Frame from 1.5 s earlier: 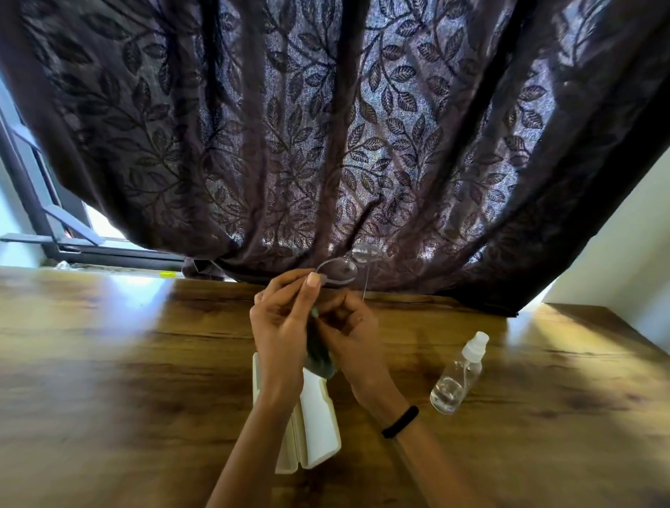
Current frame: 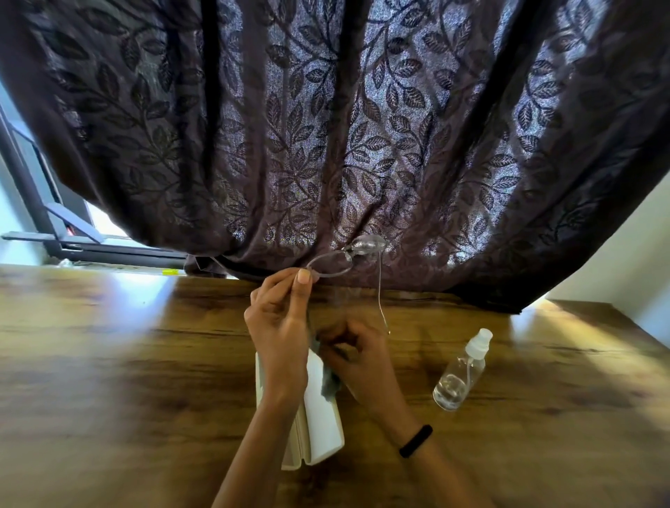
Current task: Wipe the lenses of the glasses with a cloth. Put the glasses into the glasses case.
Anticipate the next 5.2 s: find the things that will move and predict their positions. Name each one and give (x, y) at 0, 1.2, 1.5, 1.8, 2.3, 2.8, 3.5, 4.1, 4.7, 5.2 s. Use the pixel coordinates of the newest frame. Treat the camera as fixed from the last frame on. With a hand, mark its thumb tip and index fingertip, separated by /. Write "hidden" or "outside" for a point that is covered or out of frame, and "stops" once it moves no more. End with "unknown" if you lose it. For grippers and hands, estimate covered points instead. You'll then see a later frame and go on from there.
clear-framed glasses: (351, 256) (361, 261) (359, 258) (362, 259) (366, 269) (353, 258) (350, 259) (382, 302) (362, 333) (358, 332)
green cleaning cloth: (329, 372) (386, 308) (380, 347) (377, 342) (394, 301) (387, 335) (399, 395) (386, 399) stops
left hand: (309, 270)/(321, 268) (314, 276)/(323, 270) (310, 276)/(319, 266) (318, 277)/(328, 274) (325, 284)/(336, 282) (307, 275)/(318, 269) (303, 275)/(310, 267) (321, 307)/(336, 298) (307, 322)/(315, 295) (311, 309)/(314, 278)
right hand: (315, 344)/(314, 341) (380, 279)/(393, 276) (372, 317)/(381, 315) (379, 317)/(387, 313) (393, 270)/(403, 268) (379, 306)/(389, 304) (370, 387)/(370, 384) (441, 278)/(405, 294) (415, 310)/(399, 314) (406, 323)/(403, 301)

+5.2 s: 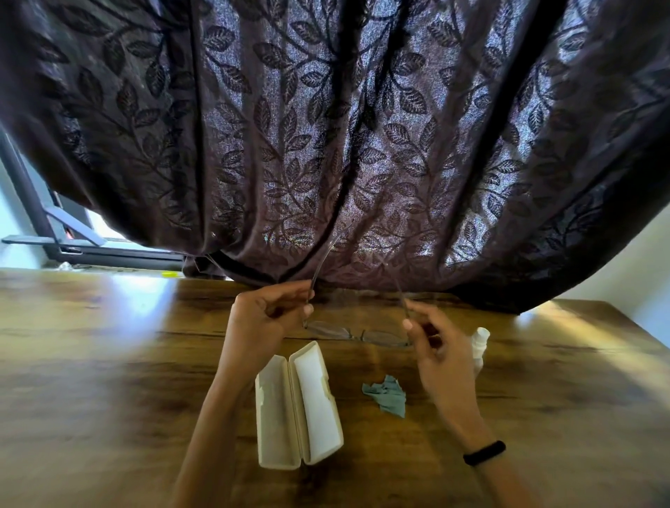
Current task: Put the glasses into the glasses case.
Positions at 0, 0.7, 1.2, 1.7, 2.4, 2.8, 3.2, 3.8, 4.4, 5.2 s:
clear-framed glasses: (357, 332) (356, 329) (321, 344) (310, 393) (319, 397) (320, 398) (321, 400) (320, 398) (324, 400) (318, 394)
cream glasses case: (299, 406) (299, 406) (299, 406) (299, 406) (299, 406) (299, 406) (299, 406) (312, 410) (317, 405) (308, 405)
left hand: (310, 309)/(312, 279) (311, 318)/(339, 316) (290, 295)/(285, 263) (307, 320)/(299, 303) (307, 334)/(319, 323) (314, 337)/(317, 336) (317, 337)/(319, 334) (318, 343)/(321, 339) (280, 310)/(282, 301) (276, 335)/(292, 336)
right hand: (404, 322)/(400, 301) (397, 328)/(405, 311) (356, 359)/(350, 352) (315, 411)/(317, 419) (329, 408)/(328, 415) (331, 418)/(342, 422) (335, 414)/(330, 399) (328, 431)/(329, 401) (334, 438)/(341, 391) (307, 390)/(324, 355)

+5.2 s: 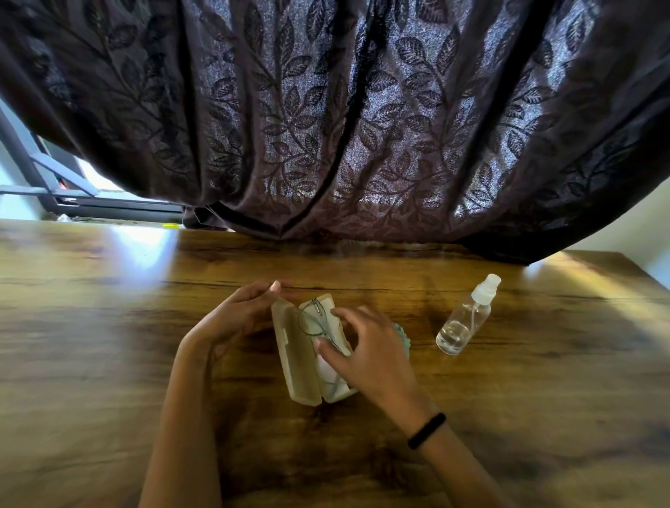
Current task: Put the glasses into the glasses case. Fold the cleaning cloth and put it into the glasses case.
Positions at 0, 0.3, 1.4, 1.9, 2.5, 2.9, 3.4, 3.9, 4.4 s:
clear-framed glasses: (322, 337) (315, 336) (311, 343) (342, 348) stops
green cleaning cloth: (402, 339) (402, 339) (402, 339) (391, 341) (387, 336) (398, 303) (396, 297) (400, 302) (407, 305)
left hand: (279, 283)/(296, 284) (285, 286)/(302, 283) (276, 276)/(286, 269) (269, 249)/(273, 236) (397, 312)/(397, 293) (399, 301)/(405, 290) (364, 258)/(371, 257) (374, 255)/(382, 255) (352, 262)/(356, 262)
right hand: (312, 335)/(329, 303) (307, 326)/(319, 292) (310, 315)/(315, 294) (395, 311)/(389, 305) (391, 312)/(386, 307) (422, 287)/(421, 280) (434, 298)/(428, 283) (421, 311)/(429, 310) (448, 308)/(445, 291)

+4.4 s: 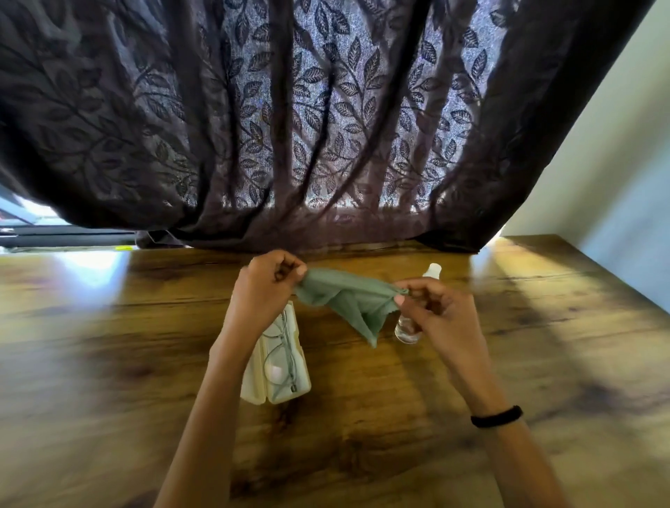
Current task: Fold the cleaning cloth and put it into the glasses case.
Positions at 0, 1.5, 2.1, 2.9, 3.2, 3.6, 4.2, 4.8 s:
green cleaning cloth: (353, 300) (361, 297) (356, 340) (352, 330) (363, 332) (364, 333) (368, 332) (357, 343)
left hand: (303, 265)/(308, 265) (310, 262)/(313, 266) (327, 314)/(328, 317) (337, 293)/(338, 292) (356, 320)/(362, 309) (357, 321)/(362, 316) (359, 345)/(363, 339) (334, 364)/(343, 356)
right hand: (395, 298)/(390, 283) (400, 289)/(394, 289) (386, 311)/(387, 312) (372, 312)/(371, 283) (378, 348)/(375, 336) (381, 352)/(380, 343) (384, 359)/(378, 355) (389, 374)/(380, 371)

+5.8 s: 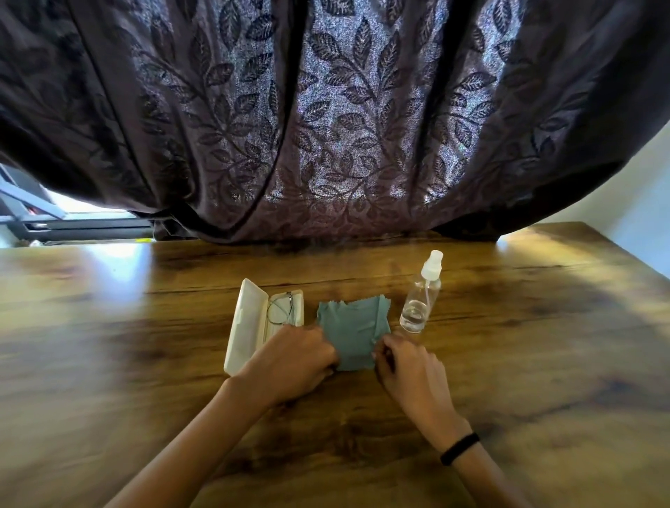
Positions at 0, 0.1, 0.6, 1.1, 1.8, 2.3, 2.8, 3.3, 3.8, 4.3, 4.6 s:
green cleaning cloth: (353, 331) (352, 331) (366, 337) (366, 346) (365, 352) (354, 343) stops
left hand: (343, 361)/(347, 351) (343, 360)/(346, 351) (342, 360)/(345, 350) (336, 374)/(341, 366) (333, 351)/(336, 347) (316, 312)/(309, 313) (318, 319)/(310, 309) (338, 357)/(333, 344) (323, 349)/(328, 341) (318, 352)/(322, 342) (316, 350)/(322, 343)
right hand: (372, 349)/(373, 348) (374, 346)/(375, 345) (430, 350)/(436, 351) (432, 379)/(418, 358) (417, 344)/(412, 343) (392, 327)/(394, 307) (391, 328)/(393, 284) (395, 337)/(389, 310) (386, 343)/(394, 315) (401, 346)/(396, 324) (407, 344)/(400, 334)

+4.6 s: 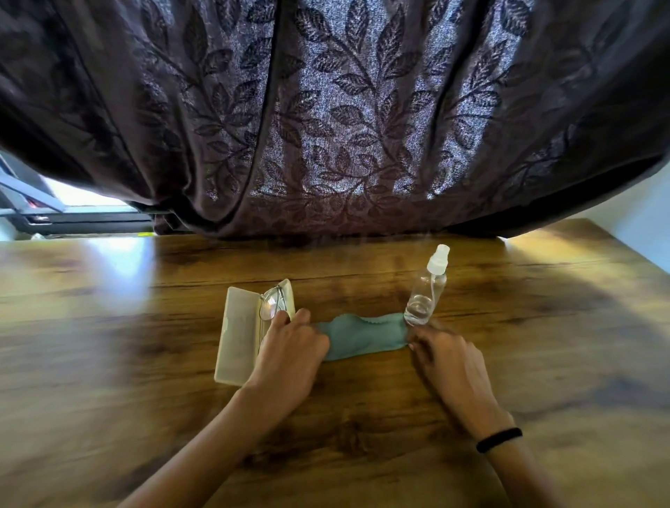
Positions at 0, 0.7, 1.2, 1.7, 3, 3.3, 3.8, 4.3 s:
green cleaning cloth: (360, 336) (361, 339) (365, 353) (367, 352) (356, 339) stops
left hand: (319, 345)/(325, 338) (317, 351)/(324, 338) (332, 357)/(332, 349) (339, 353)/(344, 339) (311, 324)/(309, 325) (333, 333)/(331, 321) (340, 344)/(344, 333) (324, 317)/(328, 313)
right hand: (410, 341)/(402, 330) (411, 347)/(401, 339) (414, 357)/(406, 351) (405, 339)/(397, 313) (404, 326)/(403, 325) (408, 328)/(402, 326) (405, 339)/(394, 326) (410, 333)/(405, 326)

